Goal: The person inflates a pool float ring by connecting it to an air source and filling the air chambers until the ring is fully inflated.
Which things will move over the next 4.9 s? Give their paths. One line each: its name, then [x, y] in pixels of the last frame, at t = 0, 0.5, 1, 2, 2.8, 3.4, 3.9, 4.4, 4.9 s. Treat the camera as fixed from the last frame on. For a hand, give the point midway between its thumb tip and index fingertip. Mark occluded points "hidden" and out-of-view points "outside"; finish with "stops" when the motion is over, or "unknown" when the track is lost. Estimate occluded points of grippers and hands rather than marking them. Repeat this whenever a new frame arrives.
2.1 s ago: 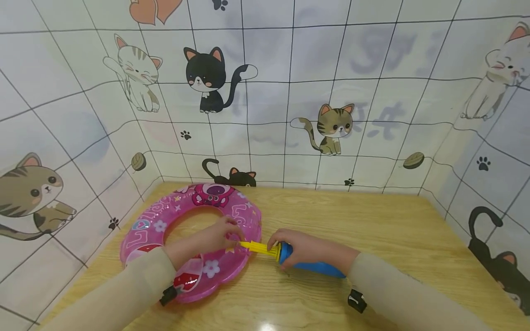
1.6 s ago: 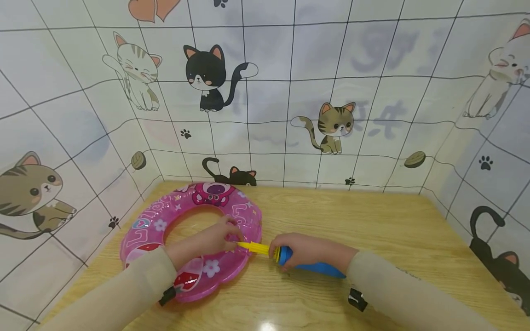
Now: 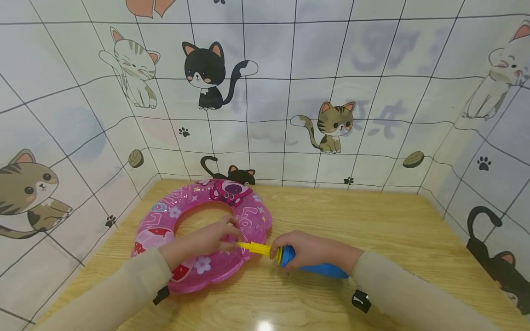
blue hand pump with yellow nozzle: [303, 261] [305, 263] [331, 260] [370, 256] [390, 251] [394, 261] [393, 262] [403, 259] [403, 259]
left hand: [243, 248] [244, 248] [232, 249] stops
right hand: [280, 267] [281, 267] [307, 261] [343, 246] [377, 229] [378, 237] [373, 238] [368, 229] [331, 236]

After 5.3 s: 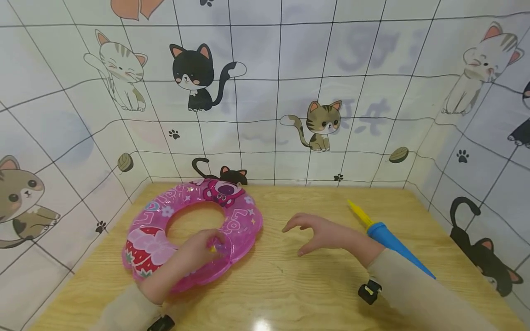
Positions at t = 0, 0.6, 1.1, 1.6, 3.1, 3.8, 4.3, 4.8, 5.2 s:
pink inflatable swim ring: [192, 235] [195, 235] [204, 235] [212, 237] stops
left hand: [227, 250] [228, 247] [237, 246] [244, 244] [246, 251] stops
right hand: [293, 243] [256, 254] [248, 253] [249, 250] [252, 249] [254, 252] [254, 249] stops

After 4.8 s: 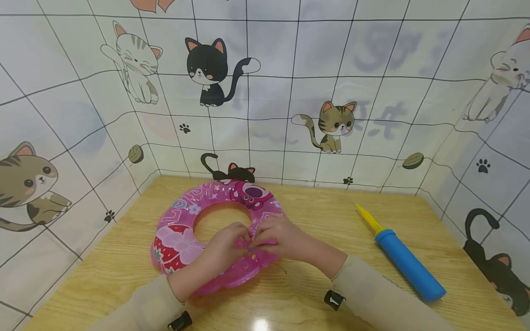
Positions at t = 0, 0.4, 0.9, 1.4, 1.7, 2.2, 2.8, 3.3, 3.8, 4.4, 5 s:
pink inflatable swim ring: [219, 236] [219, 236] [219, 236] [219, 236] [219, 236] [219, 235] [221, 235] [223, 235] [225, 236] [226, 237] [243, 238]
left hand: [253, 250] [253, 248] [254, 246] [255, 246] [254, 246] [256, 241] [259, 239] [262, 241] [256, 241] [223, 245] [237, 254]
right hand: [257, 250] [257, 247] [257, 244] [256, 245] [256, 244] [255, 243] [258, 240] [261, 241] [269, 250] [280, 250] unknown

